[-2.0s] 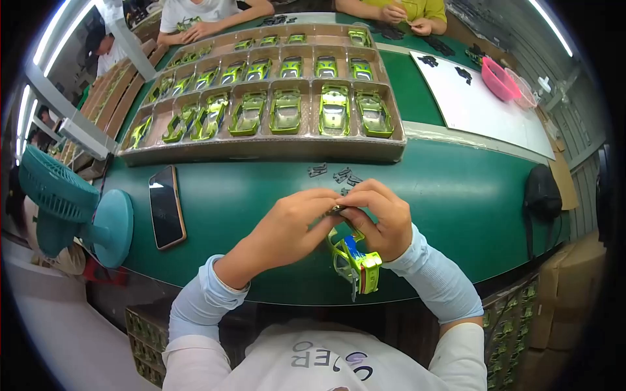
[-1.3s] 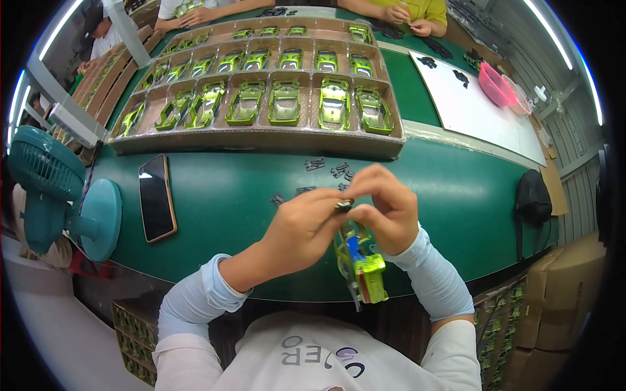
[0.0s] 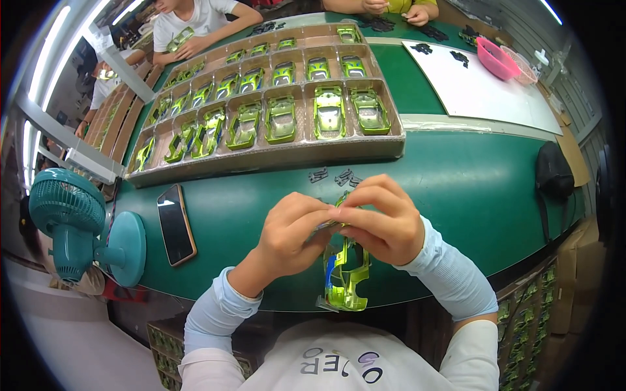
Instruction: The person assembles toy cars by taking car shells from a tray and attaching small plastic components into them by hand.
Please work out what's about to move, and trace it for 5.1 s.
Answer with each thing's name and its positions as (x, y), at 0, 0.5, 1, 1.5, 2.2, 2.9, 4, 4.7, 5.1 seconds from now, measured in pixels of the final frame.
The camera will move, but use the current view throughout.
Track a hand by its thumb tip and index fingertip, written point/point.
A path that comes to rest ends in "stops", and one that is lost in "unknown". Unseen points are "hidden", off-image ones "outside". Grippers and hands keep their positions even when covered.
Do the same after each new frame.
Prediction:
lime green toy car shell: (346, 259) (352, 268) (341, 247) (346, 249) (351, 255) (354, 223) (350, 209) (346, 208) (345, 210)
left hand: (327, 229)/(334, 213) (330, 244)/(342, 231) (332, 223)/(334, 206) (332, 216)/(329, 196) (335, 228)/(337, 206) (345, 224)/(376, 221) unknown
right hand: (350, 224)/(342, 200) (346, 246)/(349, 235) (354, 191)/(343, 195) (350, 187)/(338, 197) (341, 199)/(329, 207) (378, 169)/(365, 167) (376, 177)/(345, 178) (371, 179)/(345, 183) (369, 181)/(341, 179)

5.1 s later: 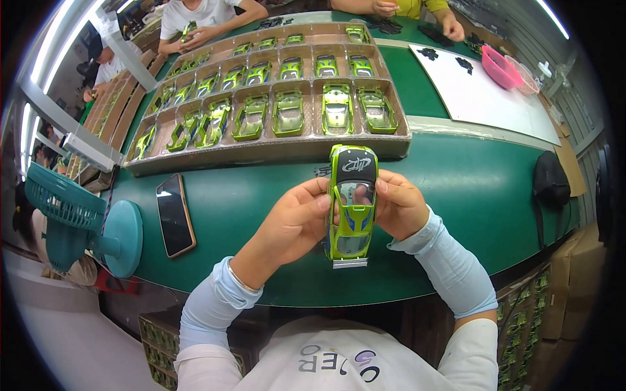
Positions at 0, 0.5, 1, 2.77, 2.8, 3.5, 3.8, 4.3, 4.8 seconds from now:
lime green toy car shell: (352, 205) (353, 183) (275, 149) hidden hidden hidden hidden hidden hidden
lime green toy car shell: hidden hidden hidden (130, 114) (126, 110) (297, 168) (326, 187) (334, 194) (335, 197)
small black plastic door panel: hidden hidden hidden (364, 173) (365, 173) (361, 159) (368, 162) (338, 179) (337, 183)
left hand: (327, 196)/(345, 184) (329, 188)/(342, 168) (247, 146)/(281, 137) (132, 113)/(120, 120) (127, 109)/(115, 117) (269, 156)/(307, 157) (313, 190)/(330, 167) (346, 222)/(330, 175) (352, 228)/(331, 177)
right hand: (378, 178)/(349, 175) (386, 169)/(360, 161) (320, 300)/(297, 286) (361, 177)/(364, 170) (360, 177)/(364, 170) (368, 162)/(369, 154) (379, 158)/(374, 139) (356, 186)/(357, 180) (353, 189)/(355, 183)

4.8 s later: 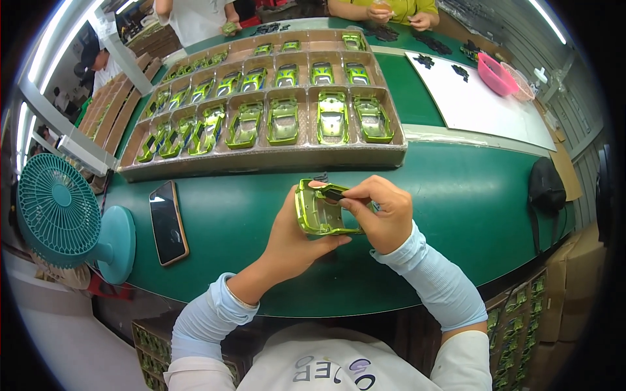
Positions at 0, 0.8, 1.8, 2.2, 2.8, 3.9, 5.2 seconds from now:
lime green toy car shell: (330, 208) (338, 222) (333, 218) (336, 214) (334, 218) (333, 217) (341, 244)
small black plastic door panel: (332, 195) (347, 206) hidden hidden hidden hidden hidden
left hand: (346, 239)/(326, 189) (349, 254)/(334, 203) (341, 248)/(331, 197) (341, 244)/(332, 198) (337, 249)/(329, 195) (339, 249)/(334, 195) (308, 199)/(299, 164)
right hand: (347, 201)/(350, 195) (347, 214)/(348, 207) (339, 212)/(340, 204) (337, 208)/(352, 204) (345, 211)/(355, 208) (338, 215)/(348, 211) (349, 220)/(346, 204)

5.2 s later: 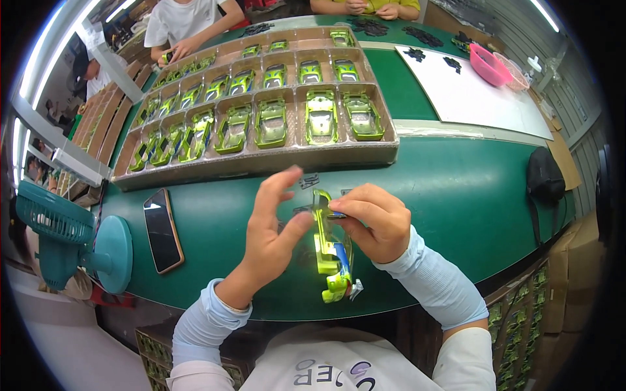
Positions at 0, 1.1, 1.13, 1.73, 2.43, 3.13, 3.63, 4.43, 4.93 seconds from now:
lime green toy car shell: (334, 246) (333, 204) (324, 202) (265, 177) (264, 205) (242, 178) (257, 182) (306, 223) (312, 233)
small black plastic door panel: hidden hidden hidden hidden hidden (352, 195) (351, 191) (322, 228) (321, 241)
left hand: (298, 201)/(287, 165) (333, 241)/(339, 181) (320, 235)/(328, 175) (243, 178)/(270, 159) (306, 221)/(260, 178) (259, 184)/(247, 169) (279, 200)/(256, 170) (335, 247)/(306, 189) (338, 253)/(316, 202)
right hand: (341, 221)/(337, 204) (363, 180)/(359, 168) (357, 185)/(354, 172) (345, 229)/(330, 213) (367, 183)/(365, 171) (389, 174)/(386, 168) (359, 193)/(350, 180) (341, 227)/(335, 222) (340, 245)/(332, 234)

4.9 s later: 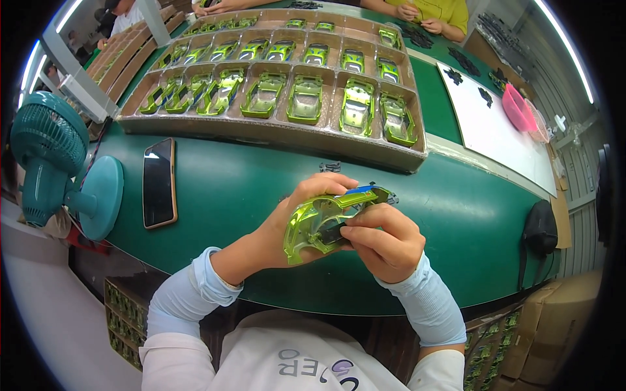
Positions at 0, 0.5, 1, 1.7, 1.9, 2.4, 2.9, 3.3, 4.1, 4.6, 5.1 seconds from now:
lime green toy car shell: (331, 222) (331, 221) (331, 217) (328, 204) (337, 208) (353, 209) (347, 247) (340, 268) (340, 278) (350, 281) (330, 252)
left hand: (348, 248)/(346, 191) (342, 246)/(344, 193) (347, 252)/(349, 190) (346, 248)/(342, 189) (349, 247)/(343, 190) (344, 224)/(324, 155) (330, 222)/(342, 208) (332, 224)/(338, 213) (335, 234)/(349, 223) (338, 240)/(350, 227) (331, 215)/(339, 199)
right hand: (352, 240)/(351, 228) (355, 249)/(338, 232) (355, 243)/(342, 232) (346, 245)/(339, 231) (348, 237)/(343, 233) (366, 198)/(354, 210) (356, 218)/(353, 221) (355, 229)/(353, 209) (352, 235)/(359, 226) (349, 236)/(357, 229) (347, 209)/(341, 189)

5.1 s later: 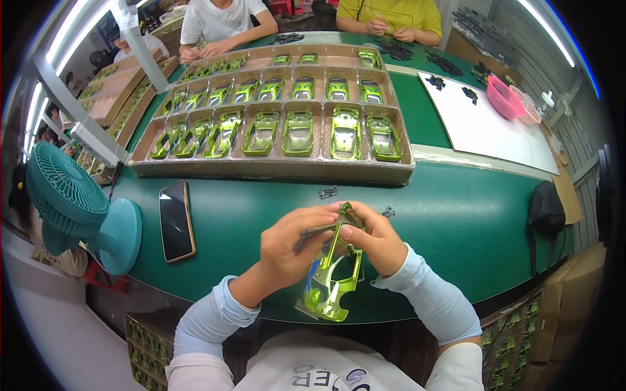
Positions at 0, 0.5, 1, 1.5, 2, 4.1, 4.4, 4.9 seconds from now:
lime green toy car shell: (333, 266) (327, 264) (343, 279) (342, 286) (341, 281) (337, 234) (334, 228) (344, 214)
left hand: (329, 233)/(333, 218) (327, 232)/(328, 218) (331, 251)/(343, 236) (330, 257)/(339, 243) (333, 252)/(335, 242) (317, 206)/(330, 201) (315, 213)/(321, 196) (309, 203)/(325, 210)
right hand: (343, 226)/(337, 209) (345, 227)/(337, 219) (350, 254)/(349, 237) (347, 251)/(346, 236) (350, 221)/(344, 229) (366, 217)/(367, 200) (358, 216)/(357, 204) (369, 204)/(371, 194)

